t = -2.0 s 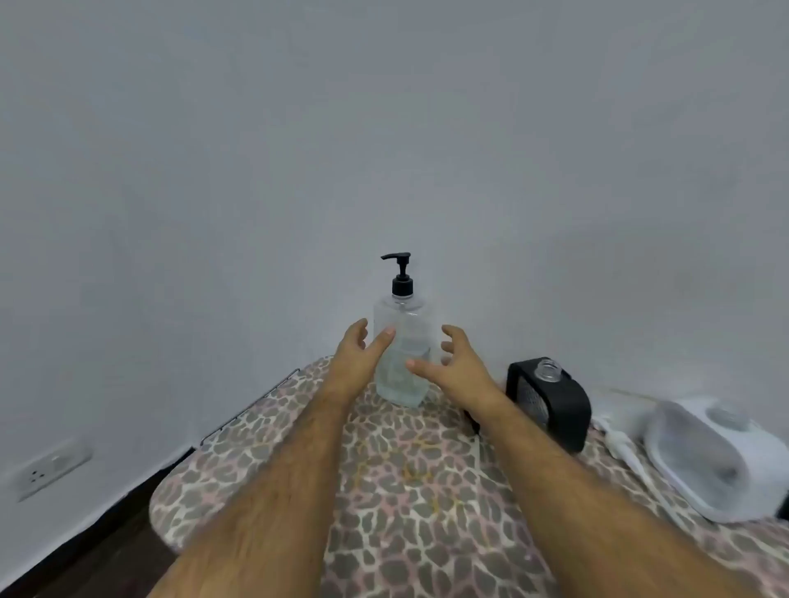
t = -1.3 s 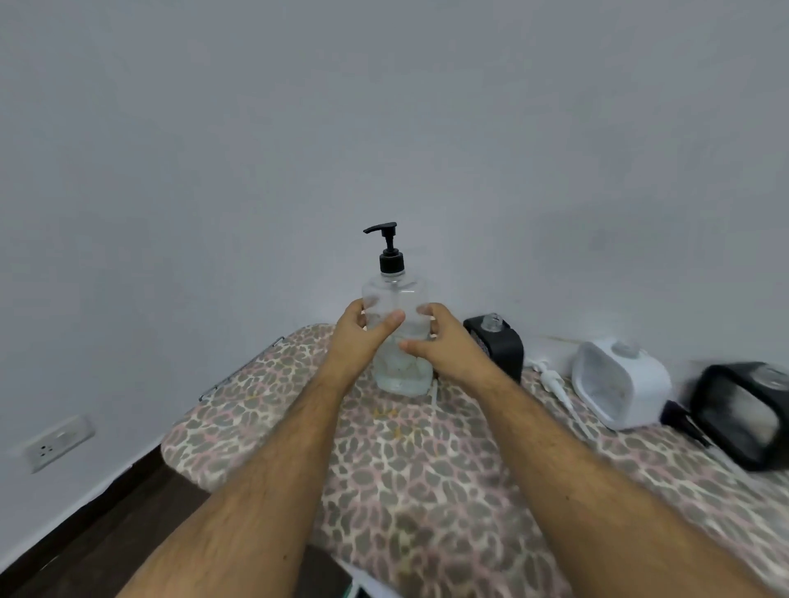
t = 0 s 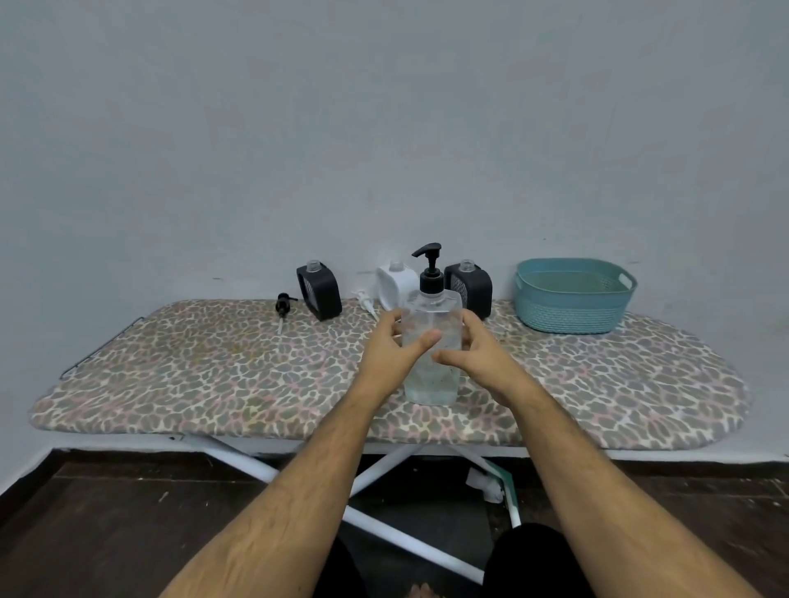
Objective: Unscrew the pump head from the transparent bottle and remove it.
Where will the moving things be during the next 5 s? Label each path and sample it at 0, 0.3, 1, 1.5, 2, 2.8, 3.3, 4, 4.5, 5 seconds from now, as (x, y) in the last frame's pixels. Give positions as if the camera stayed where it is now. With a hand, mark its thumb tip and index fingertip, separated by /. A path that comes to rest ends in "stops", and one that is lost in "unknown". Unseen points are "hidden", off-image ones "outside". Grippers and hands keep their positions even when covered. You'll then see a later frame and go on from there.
left hand: (440, 331)/(409, 307) (416, 288)/(407, 275) (433, 285)/(439, 272) (446, 280)/(434, 265) (423, 284)/(417, 259) (433, 287)/(411, 252) (422, 286)/(408, 255) (427, 288)/(413, 255) (414, 312)/(405, 286) (418, 317)/(406, 285)
right hand: (432, 356)/(438, 315) (423, 324)/(447, 277) (403, 334)/(436, 286) (405, 330)/(435, 291) (407, 333)/(440, 288) (406, 333)/(438, 288) (407, 335)/(438, 289) (406, 334)/(437, 289) (417, 339)/(437, 288) (417, 278)/(425, 269)

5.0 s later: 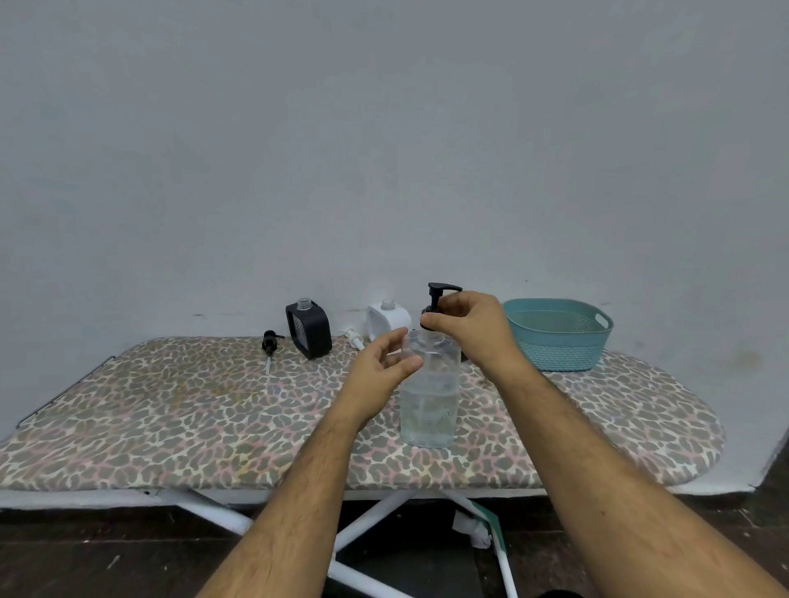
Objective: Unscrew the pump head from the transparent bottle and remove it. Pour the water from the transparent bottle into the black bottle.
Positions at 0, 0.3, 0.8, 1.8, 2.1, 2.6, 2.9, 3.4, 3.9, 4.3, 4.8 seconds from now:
black pump head with long white tube: (434, 311) (446, 276) (457, 207) (475, 202) (524, 168) (546, 248) (542, 344) (556, 394) (568, 396) (577, 398) (577, 398)
left hand: (421, 358)/(406, 326) (424, 358)/(407, 325) (428, 360)/(407, 325) (428, 360)/(407, 324) (428, 361)/(405, 325) (429, 360)/(404, 325) (429, 360)/(404, 327) (428, 361)/(405, 327) (428, 361)/(404, 326) (418, 372)/(404, 349) (345, 364)/(340, 351)
right hand: (421, 319)/(428, 310) (440, 279)/(435, 279) (452, 208)/(445, 207) (468, 201)/(463, 195) (522, 166)/(510, 169) (543, 252)/(539, 264) (550, 352)/(546, 357) (575, 403)/(566, 397) (489, 367)/(483, 331) (419, 403)/(436, 350) (372, 348)/(384, 336)

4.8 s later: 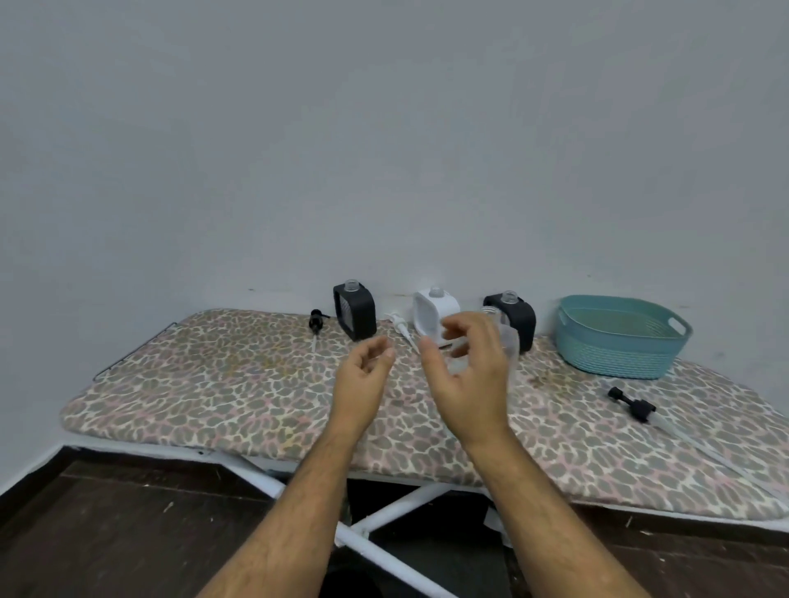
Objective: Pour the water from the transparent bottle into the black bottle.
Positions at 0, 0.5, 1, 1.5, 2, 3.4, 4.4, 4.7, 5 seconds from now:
transparent plastic bottle: (499, 358) (499, 358) (499, 358) (499, 358) (499, 358) (465, 377) (465, 402) stops
black square bottle: (355, 311) (355, 311) (356, 307) (353, 339) (372, 392) (377, 389) (374, 394) stops
left hand: (393, 350)/(388, 336) (326, 306)/(317, 296) (344, 289)/(346, 291) (349, 312)/(331, 303) (375, 379)/(343, 364) (384, 407)/(360, 385) (384, 392)/(357, 356) stops
right hand: (426, 336)/(439, 325) (349, 326)/(376, 302) (349, 317)/(365, 304) (358, 349)/(372, 321) (402, 393)/(393, 361) (447, 402)/(470, 361) (456, 423)/(460, 367) (455, 416)/(456, 360) (454, 413)/(454, 355)

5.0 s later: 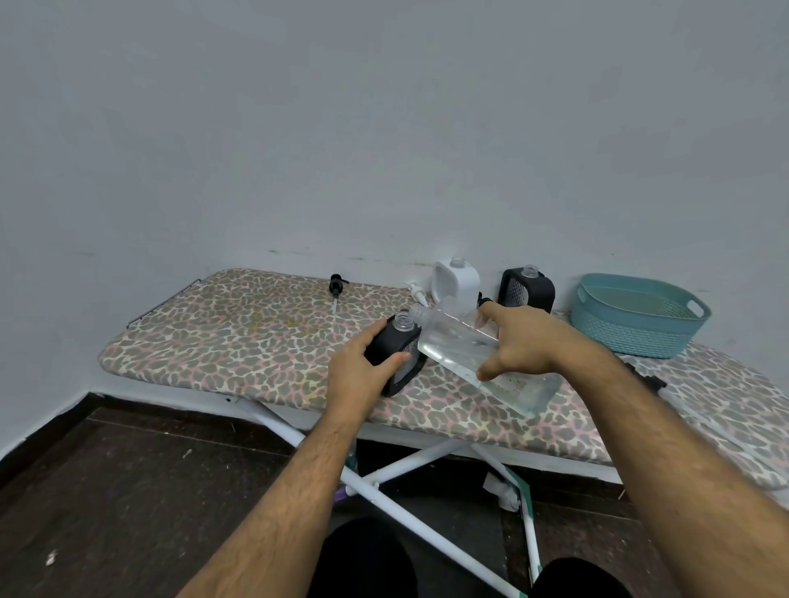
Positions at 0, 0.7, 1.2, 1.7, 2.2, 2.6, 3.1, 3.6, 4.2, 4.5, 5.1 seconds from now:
transparent plastic bottle: (486, 360) (489, 353) (490, 346) (491, 344) (490, 342) (490, 340) (491, 338) (491, 337) stops
right hand: (475, 374)/(476, 321) (477, 366)/(477, 315) (477, 362)/(475, 309) (477, 361)/(476, 311) (477, 360)/(475, 309) (478, 358)/(475, 308) (479, 358)/(476, 308) (480, 356)/(477, 308) (481, 353)/(476, 304) stops

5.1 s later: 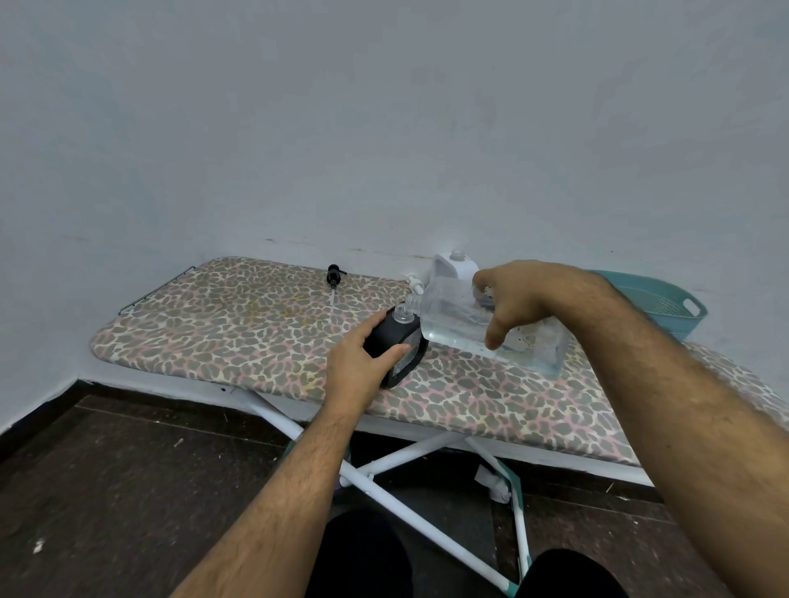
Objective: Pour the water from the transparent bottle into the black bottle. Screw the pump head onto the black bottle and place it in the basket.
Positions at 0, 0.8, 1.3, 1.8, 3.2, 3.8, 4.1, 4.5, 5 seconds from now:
transparent plastic bottle: (492, 325) (486, 353) (524, 326) (550, 336) stops
black pump head with short tube: (333, 276) (333, 276) (333, 276) (333, 276) (333, 276) (336, 269) (348, 264) (370, 235) (406, 235)
left hand: (407, 346)/(382, 310) (409, 345)/(382, 310) (405, 344)/(381, 309) (403, 345)/(380, 311) (350, 282)/(346, 280) (348, 271)/(331, 283) (354, 270)/(351, 276) (378, 231)/(374, 226) (413, 239)/(406, 224)
right hand: (483, 346)/(476, 294) (477, 371)/(483, 326) (498, 335)/(536, 316) (518, 341)/(566, 330) (426, 317)/(414, 303) stops

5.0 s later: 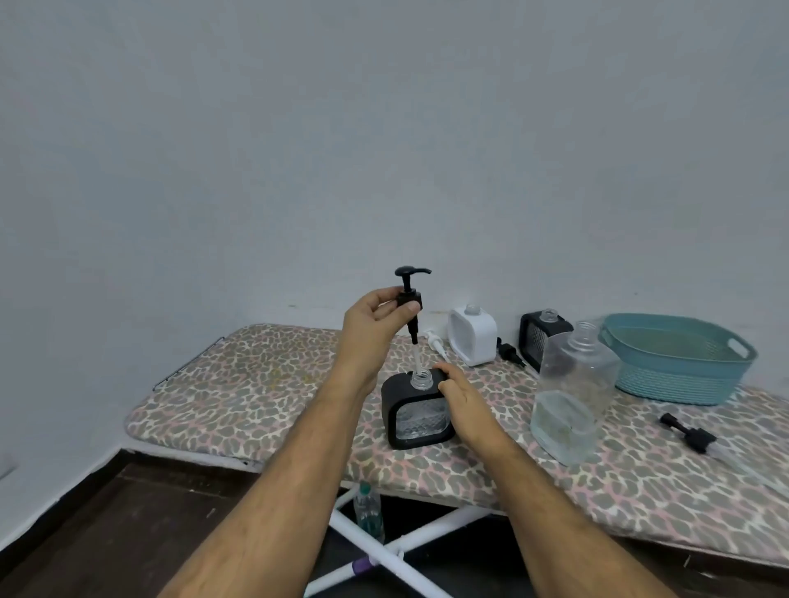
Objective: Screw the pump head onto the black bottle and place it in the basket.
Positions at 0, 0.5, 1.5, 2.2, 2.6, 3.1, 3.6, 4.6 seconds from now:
black pump head with short tube: (409, 302) (421, 347) (423, 371) stops
left hand: (417, 306)/(409, 292) (428, 357)/(419, 337) (415, 378)/(410, 347) (439, 367)/(423, 356) (429, 372)/(405, 343) (442, 372)/(399, 332) (446, 368)/(417, 360) (442, 366)/(418, 371)

